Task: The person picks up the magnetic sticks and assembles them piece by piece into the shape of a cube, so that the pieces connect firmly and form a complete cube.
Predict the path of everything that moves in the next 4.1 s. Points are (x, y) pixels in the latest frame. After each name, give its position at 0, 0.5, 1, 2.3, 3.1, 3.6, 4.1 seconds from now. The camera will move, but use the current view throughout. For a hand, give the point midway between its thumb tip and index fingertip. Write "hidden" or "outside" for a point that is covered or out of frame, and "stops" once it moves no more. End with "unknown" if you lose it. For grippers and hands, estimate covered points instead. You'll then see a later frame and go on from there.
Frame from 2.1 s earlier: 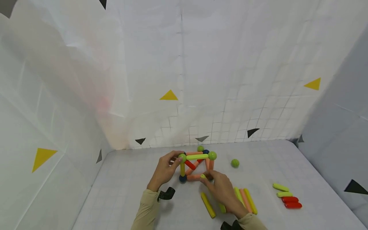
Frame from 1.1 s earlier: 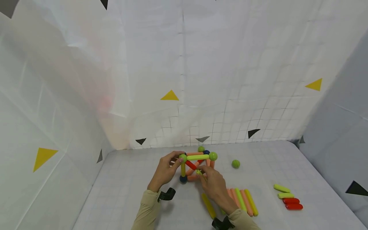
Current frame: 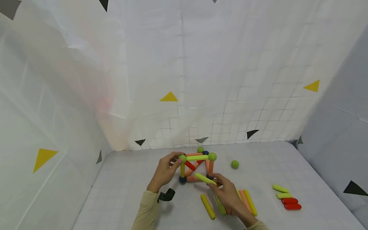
magnetic stick and ball cube frame: (197, 167) (197, 167) (196, 167) (196, 167) (196, 163) (194, 161) (196, 159)
long lime magnetic stick: (205, 180) (203, 175) (200, 173) (201, 171) (193, 168) (185, 164) hidden
left hand: (188, 158) (187, 157) (186, 157) (187, 174) (183, 164) (183, 153) (206, 164)
right hand: (212, 180) (208, 177) (203, 174) (212, 175) (203, 179) (195, 180) (198, 181)

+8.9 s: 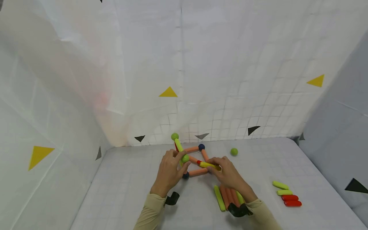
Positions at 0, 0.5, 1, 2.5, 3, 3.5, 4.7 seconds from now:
green magnetic ball: (212, 151) (212, 151) (212, 151) (212, 151) (220, 169) (218, 153) (210, 152)
long yellow magnetic stick: (210, 166) (199, 155) stops
right hand: (209, 167) (201, 156) (200, 155) (233, 177) (221, 171) (220, 154) (215, 156)

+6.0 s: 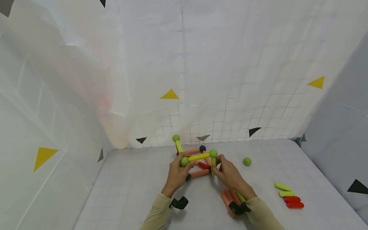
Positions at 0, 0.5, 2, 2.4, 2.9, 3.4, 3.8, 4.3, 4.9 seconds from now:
short lime magnetic stick: (283, 187) (283, 187) (283, 187) (283, 187) (283, 187) (276, 183) (271, 180) (226, 174) (197, 166)
right hand: (217, 165) (216, 163) (222, 176) (238, 185) (243, 190) unknown

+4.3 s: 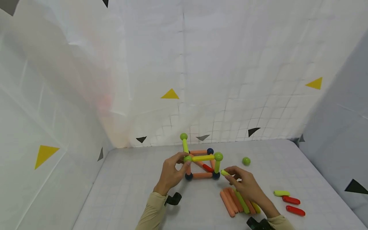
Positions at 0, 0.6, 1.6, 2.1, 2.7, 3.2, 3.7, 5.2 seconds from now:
short lime magnetic stick: (226, 174) (197, 166) stops
long salmon magnetic stick: (228, 204) (228, 204) (228, 205) (223, 197) (213, 186) (205, 171) (204, 170) (207, 169)
right hand: (228, 174) (202, 165) (226, 192) (225, 199) (215, 187) (207, 172) (205, 170) (219, 168)

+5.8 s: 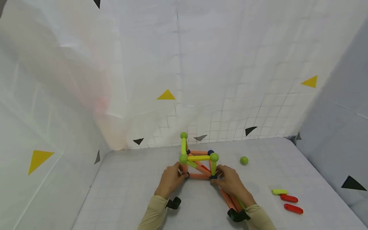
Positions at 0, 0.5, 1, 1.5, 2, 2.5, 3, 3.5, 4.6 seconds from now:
green magnetic ball: (214, 157) (193, 168) (188, 164) (188, 166) (186, 165) stops
long yellow magnetic stick: (198, 158) (187, 155) (186, 152) (185, 151) stops
long lime magnetic stick: (213, 168) (191, 177) hidden hidden hidden hidden hidden hidden hidden
long salmon magnetic stick: (204, 171) (187, 172) hidden hidden hidden hidden hidden hidden hidden
long salmon magnetic stick: (229, 201) (229, 201) (229, 201) (229, 201) (229, 201) (230, 199) (225, 168) (211, 161) (200, 162)
left hand: (189, 174) (183, 163) (191, 156) (196, 165) stops
right hand: (216, 178) (196, 189) (209, 179) (215, 180) (221, 184) (225, 188) (234, 163) (221, 161) (211, 162)

